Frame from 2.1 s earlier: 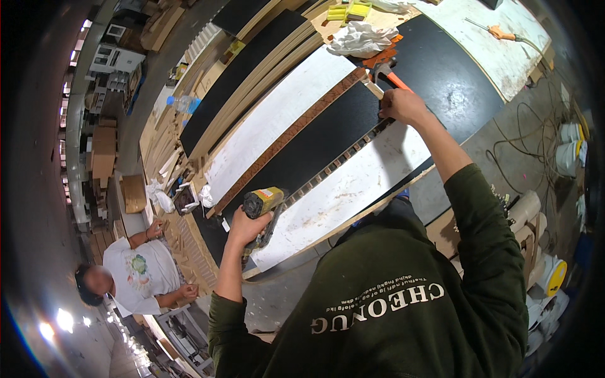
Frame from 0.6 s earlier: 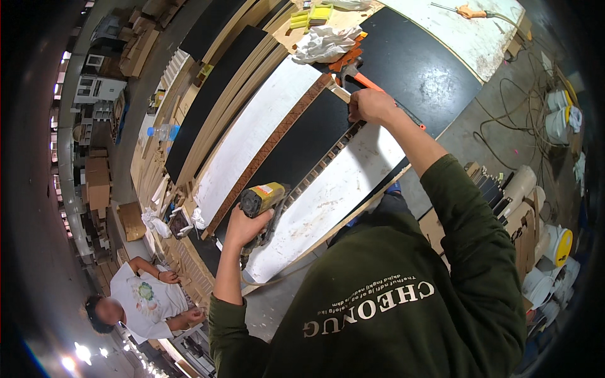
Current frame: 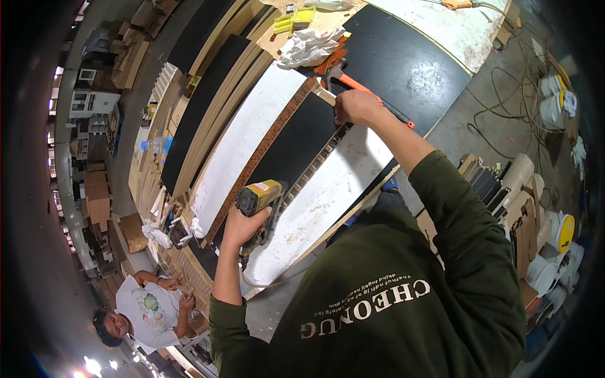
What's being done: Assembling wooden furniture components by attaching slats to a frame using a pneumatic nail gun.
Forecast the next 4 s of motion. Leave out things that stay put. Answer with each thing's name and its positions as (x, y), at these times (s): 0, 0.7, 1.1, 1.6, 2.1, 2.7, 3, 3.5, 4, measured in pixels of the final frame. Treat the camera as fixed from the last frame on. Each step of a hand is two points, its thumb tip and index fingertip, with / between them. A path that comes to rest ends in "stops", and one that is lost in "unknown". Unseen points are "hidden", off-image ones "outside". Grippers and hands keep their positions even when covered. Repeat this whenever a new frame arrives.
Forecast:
yellow pneumatic nail gun: (260, 199) (267, 186) (268, 182) (275, 175) (276, 170) (284, 159) (292, 153) (297, 143) (299, 141)
left hand: (268, 210)/(262, 204) (275, 197)/(270, 193) (277, 193)/(271, 190) (283, 186)/(277, 186) (287, 182)/(282, 179) (294, 171)/(288, 169) (300, 164)/(292, 164) (306, 157)/(299, 152) (307, 153)/(299, 151)
right hand: (340, 122)/(341, 115) (336, 125)/(340, 118) (336, 126)/(342, 117) (338, 122)/(349, 125) (338, 125)/(347, 124) (337, 125)/(347, 125) (337, 125)/(347, 124) stops

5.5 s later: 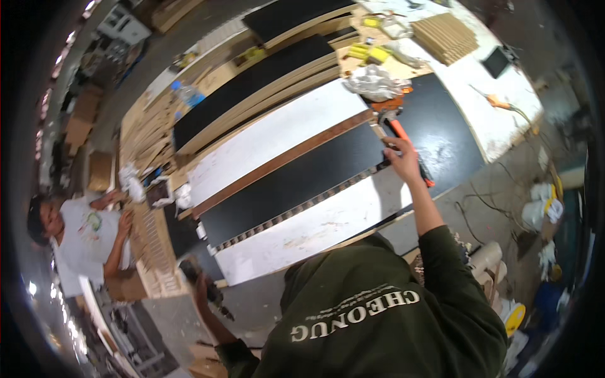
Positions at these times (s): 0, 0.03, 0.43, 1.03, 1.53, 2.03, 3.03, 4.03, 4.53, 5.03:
yellow pneumatic nail gun: (197, 278) (197, 273) (192, 259) (202, 257) (193, 265) (194, 259) (346, 178) (231, 230) (193, 252) (191, 249)
left hand: (203, 270)/(202, 271) (200, 270)/(200, 272) (196, 258)/(195, 259) (206, 258)/(202, 250) (196, 270)/(195, 270) (201, 264)/(192, 259) (321, 217)/(291, 185) (235, 254)/(226, 236) (198, 268)/(191, 267) (211, 194)/(209, 204)
right hand: (387, 150)/(388, 139) (386, 150)/(388, 140) (388, 162)/(391, 150) (387, 169)/(390, 159) (386, 171)/(388, 161) (390, 166)/(398, 153) (381, 175)/(364, 188) (245, 215)/(252, 225) (296, 176)/(293, 166) (371, 122)/(392, 111)

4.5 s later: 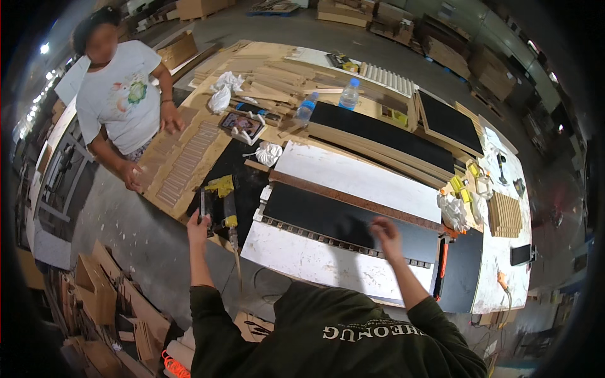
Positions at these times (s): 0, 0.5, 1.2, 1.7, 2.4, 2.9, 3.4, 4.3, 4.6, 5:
slatted wooden panel with black backing: (342, 225) (350, 227) (360, 226) (347, 279) (351, 271) (348, 268) (345, 268) (352, 269) (347, 270) (345, 267)
left hand: (206, 215)/(198, 207) (286, 177)/(270, 180) (255, 196)/(252, 197) (219, 246)/(218, 241) (277, 254)/(267, 237) (341, 295)/(343, 267) (278, 239)/(253, 226) (407, 296)/(411, 270) (370, 280)/(374, 251) (272, 233)/(255, 213)
right hand: (373, 228)/(375, 220) (427, 233)/(442, 237) (445, 256)/(442, 257) (435, 308)/(426, 296) (417, 296)/(425, 288) (420, 295)/(425, 284) (408, 291)/(426, 277) (403, 292)/(423, 277) stops

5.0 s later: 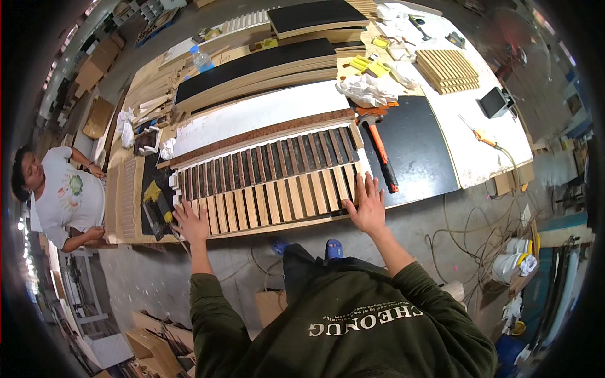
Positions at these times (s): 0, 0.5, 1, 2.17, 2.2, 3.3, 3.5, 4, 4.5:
slatted wooden panel with black backing: (270, 203) (276, 200) (278, 201) (290, 164) (291, 164) (290, 167) (295, 177) (296, 182) (298, 185)
left hand: (204, 208)/(184, 201) (284, 201)/(255, 187) (199, 224)/(179, 223) (271, 258)/(273, 252) (280, 256)/(283, 252) (283, 257)/(286, 250) (289, 267)/(291, 258) (294, 267)/(299, 263) (268, 245)/(265, 238)
right hand: (345, 201)/(362, 175) (353, 197)/(368, 172) (369, 203)/(374, 189) (294, 191)/(314, 167) (294, 196)/(315, 170) (379, 183)/(393, 170) (364, 188)/(374, 177) (352, 201)/(358, 190) (385, 184)/(388, 172)

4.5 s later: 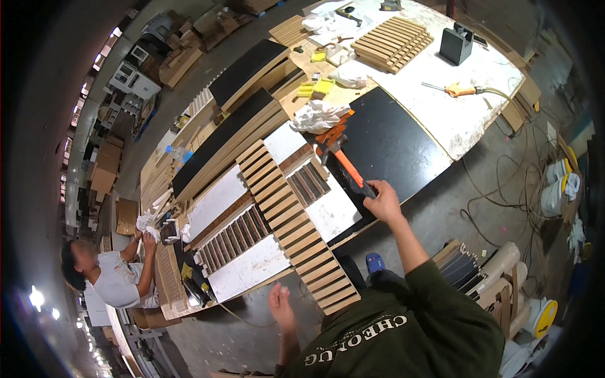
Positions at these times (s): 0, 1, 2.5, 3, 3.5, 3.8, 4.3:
claw hammer with orange and black handle: (352, 170) (262, 260) (260, 244) (256, 239) (259, 238) (251, 224) (246, 221)
left hand: (283, 289)/(282, 283) (252, 253)/(265, 249) (253, 233)/(264, 232) (248, 228)/(259, 226) (253, 225)/(263, 224) (241, 214)/(252, 212) (239, 209)/(251, 209)
right hand: (367, 198)/(368, 184) (299, 219)/(304, 191) (305, 208)/(306, 181) (288, 195)/(289, 176) (291, 194)/(290, 171) (289, 196)/(286, 167) (279, 180)/(286, 158)

